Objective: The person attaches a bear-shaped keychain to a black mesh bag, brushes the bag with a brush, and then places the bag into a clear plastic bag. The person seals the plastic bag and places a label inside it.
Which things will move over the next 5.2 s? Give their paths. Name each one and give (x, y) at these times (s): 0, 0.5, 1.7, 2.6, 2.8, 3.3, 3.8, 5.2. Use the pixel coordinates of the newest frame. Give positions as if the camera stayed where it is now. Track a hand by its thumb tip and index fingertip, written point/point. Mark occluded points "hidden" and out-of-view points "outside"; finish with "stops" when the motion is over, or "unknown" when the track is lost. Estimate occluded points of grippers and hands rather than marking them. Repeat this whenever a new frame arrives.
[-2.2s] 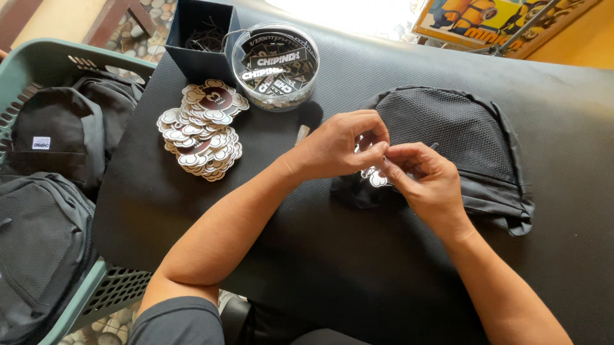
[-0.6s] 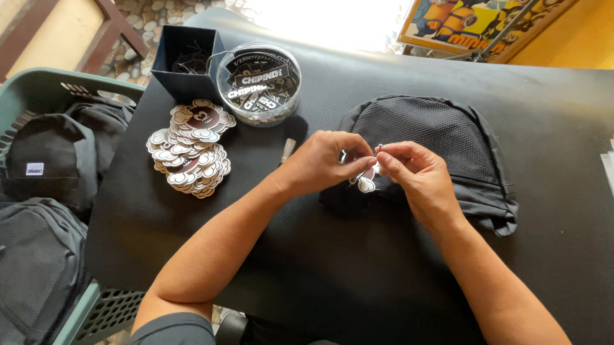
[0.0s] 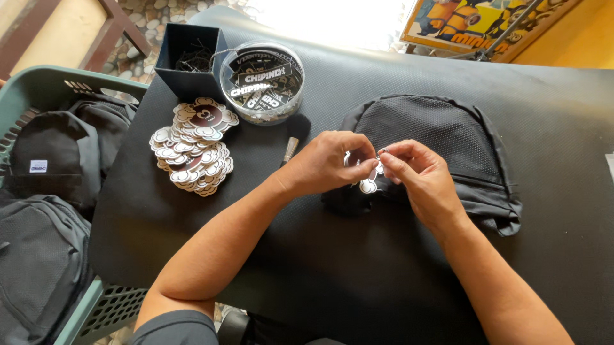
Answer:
bear-shaped keychain tag: (365, 172) (363, 173) (367, 169) (364, 170) (365, 170) (358, 169) (357, 160) (360, 161)
left hand: (375, 167)/(373, 164) (375, 169)/(369, 166) (380, 162)/(377, 159) (374, 164)/(374, 162) (376, 164)/(375, 161) (366, 177)/(364, 173) (360, 167)/(361, 167) (362, 173)/(358, 169)
right hand: (384, 156)/(387, 151) (395, 150)/(398, 134) (391, 154)/(389, 152) (381, 163)/(380, 160) (387, 159)/(382, 156) (389, 160)/(388, 157) (385, 181)/(378, 178) (367, 173)/(357, 160)

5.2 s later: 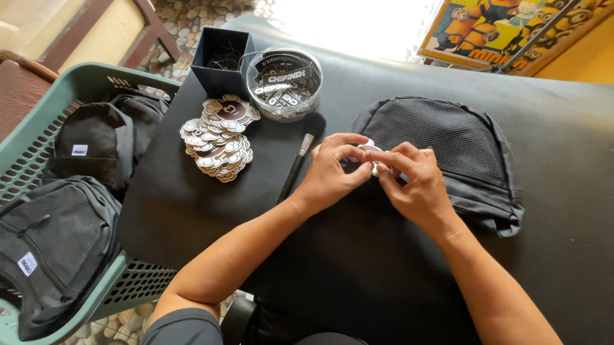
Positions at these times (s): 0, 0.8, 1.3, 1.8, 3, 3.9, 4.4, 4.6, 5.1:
right hand: (375, 167)/(366, 154) (377, 168)/(369, 156) (378, 166)/(369, 157) (378, 164)/(371, 156) (384, 166)/(380, 157) (384, 160)/(395, 153) (382, 161)/(395, 139) (373, 163)/(374, 154) (380, 162)/(381, 158)

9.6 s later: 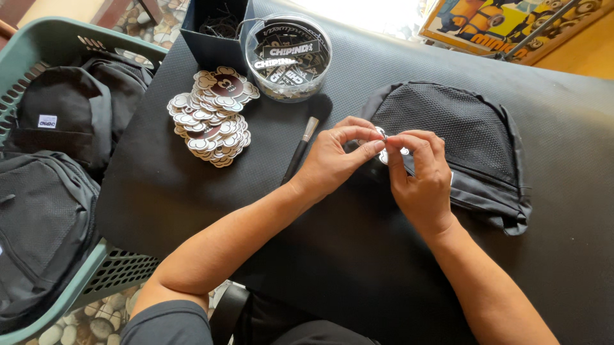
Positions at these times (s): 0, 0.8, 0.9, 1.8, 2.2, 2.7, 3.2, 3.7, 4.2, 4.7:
bear-shaped keychain tag: (383, 146) (386, 149) (386, 148) (381, 151) (382, 152) (381, 154) (383, 153) (383, 159) stops
left hand: (385, 146)/(384, 139) (390, 156)/(391, 150) (392, 158)/(393, 150) (389, 156)/(389, 150) (389, 154)/(386, 149) (391, 153)/(389, 148) (392, 152)/(390, 147) (396, 152)/(396, 147) stops
right hand: (389, 143)/(392, 139) (399, 147)/(400, 146) (401, 148)/(401, 145) (398, 149)/(398, 146) (398, 148)/(398, 146) (400, 147)/(400, 147) stops

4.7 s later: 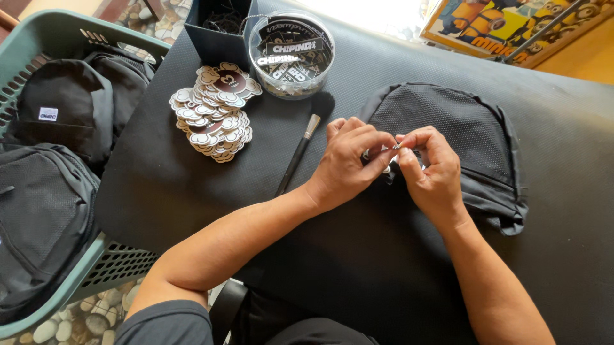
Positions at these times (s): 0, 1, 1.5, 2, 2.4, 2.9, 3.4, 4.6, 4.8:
bear-shaped keychain tag: (388, 158) (377, 147) (376, 152) (374, 152) (394, 131) (384, 141) stops
black makeup brush: (306, 138) (306, 138) (306, 138) (306, 138) (306, 138) (306, 138) (304, 133) (486, 108) (466, 121)
left hand: (395, 152)/(395, 148) (393, 144)/(391, 141) (387, 142)/(385, 135) (380, 148)/(377, 144) (370, 131)/(367, 132) (374, 144)/(363, 133) (313, 152)/(299, 125) (385, 98)/(369, 98) (389, 96)/(375, 100)
right hand: (403, 147)/(404, 148) (378, 155)/(381, 151) (382, 180)/(391, 130) (390, 162)/(382, 153) (413, 141)/(406, 119) (404, 149)/(409, 121) (419, 134)/(433, 105) (472, 116)/(467, 113) (459, 125)/(446, 114)

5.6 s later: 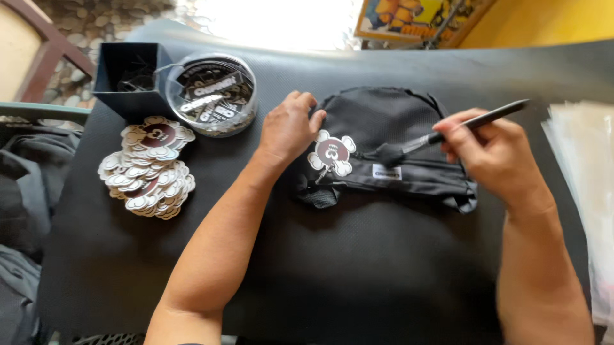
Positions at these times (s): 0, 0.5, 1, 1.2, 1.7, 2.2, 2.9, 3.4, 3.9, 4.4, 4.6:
bear-shaped keychain tag: (331, 153) (331, 153) (331, 153) (331, 153) (331, 153) (331, 153) (331, 153) (331, 153) (348, 155) (363, 132) hidden
black mesh bag: (386, 146) (386, 146) (386, 146) (386, 146) (386, 146) (386, 146) (386, 146) (386, 146) (386, 147) (449, 116) (465, 82)
black makeup brush: (446, 133) (477, 132) (464, 158) (438, 169) (396, 137) (424, 125) (409, 134) (548, 166) (489, 188) (534, 176) (548, 145)
left hand: (325, 113)/(313, 108) (325, 113)/(313, 108) (325, 112)/(313, 108) (327, 115)/(314, 109) (332, 136)/(315, 109) (330, 130)/(316, 108) (330, 115)/(316, 108) (328, 125)/(315, 108) (363, 185)/(337, 160) (370, 164)/(372, 142) (367, 148)/(355, 145)
right hand: (450, 126)/(439, 132) (474, 141)/(469, 127) (450, 156)/(447, 155) (429, 167)/(426, 168) (385, 139)/(386, 128) (418, 129)/(418, 122) (408, 128)/(405, 131) (563, 142)/(553, 168) (460, 167)/(480, 179) (551, 103)/(557, 118) (611, 69)/(589, 87)

